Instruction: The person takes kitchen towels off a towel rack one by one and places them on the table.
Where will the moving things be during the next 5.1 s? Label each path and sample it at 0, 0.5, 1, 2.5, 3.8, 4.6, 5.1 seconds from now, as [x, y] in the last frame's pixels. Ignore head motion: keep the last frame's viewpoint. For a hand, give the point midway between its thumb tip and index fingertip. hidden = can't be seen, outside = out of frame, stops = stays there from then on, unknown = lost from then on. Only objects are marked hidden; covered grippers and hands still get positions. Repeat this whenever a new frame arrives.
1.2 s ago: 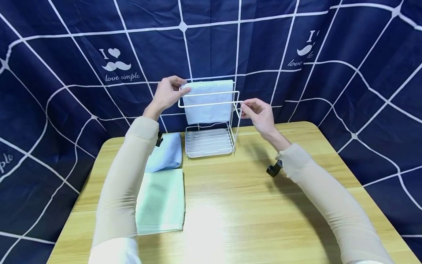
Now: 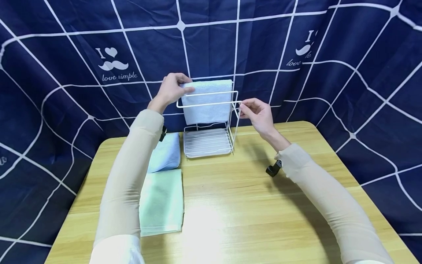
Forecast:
pale blue folded towel: [207, 102] [208, 102] [208, 102] [200, 95] [200, 78] [194, 64] [189, 75]
left hand: [199, 84] [200, 84] [200, 83] [196, 70] [190, 51] [180, 32] [171, 38]

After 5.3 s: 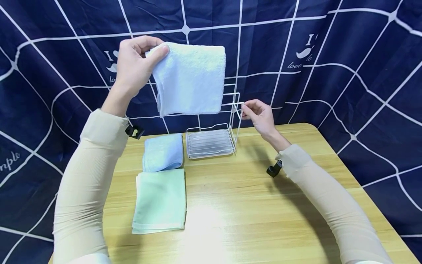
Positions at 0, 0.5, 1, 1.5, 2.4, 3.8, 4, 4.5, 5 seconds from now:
pale blue folded towel: [190, 79] [188, 93] [189, 111] [190, 128] [201, 162] [225, 189] [228, 191] [231, 197] [226, 195]
left hand: [173, 47] [169, 62] [171, 84] [173, 104] [195, 142] [222, 168] [226, 171] [227, 175] [219, 172]

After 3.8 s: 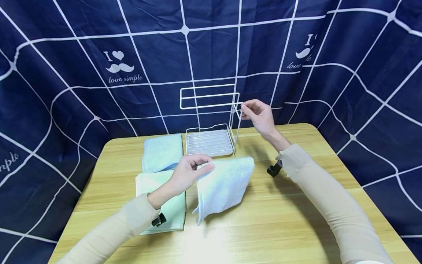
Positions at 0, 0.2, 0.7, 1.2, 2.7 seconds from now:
pale blue folded towel: [223, 186] [226, 189] [229, 195] [224, 193] [217, 191]
left hand: [220, 166] [224, 169] [225, 173] [218, 170] [211, 169]

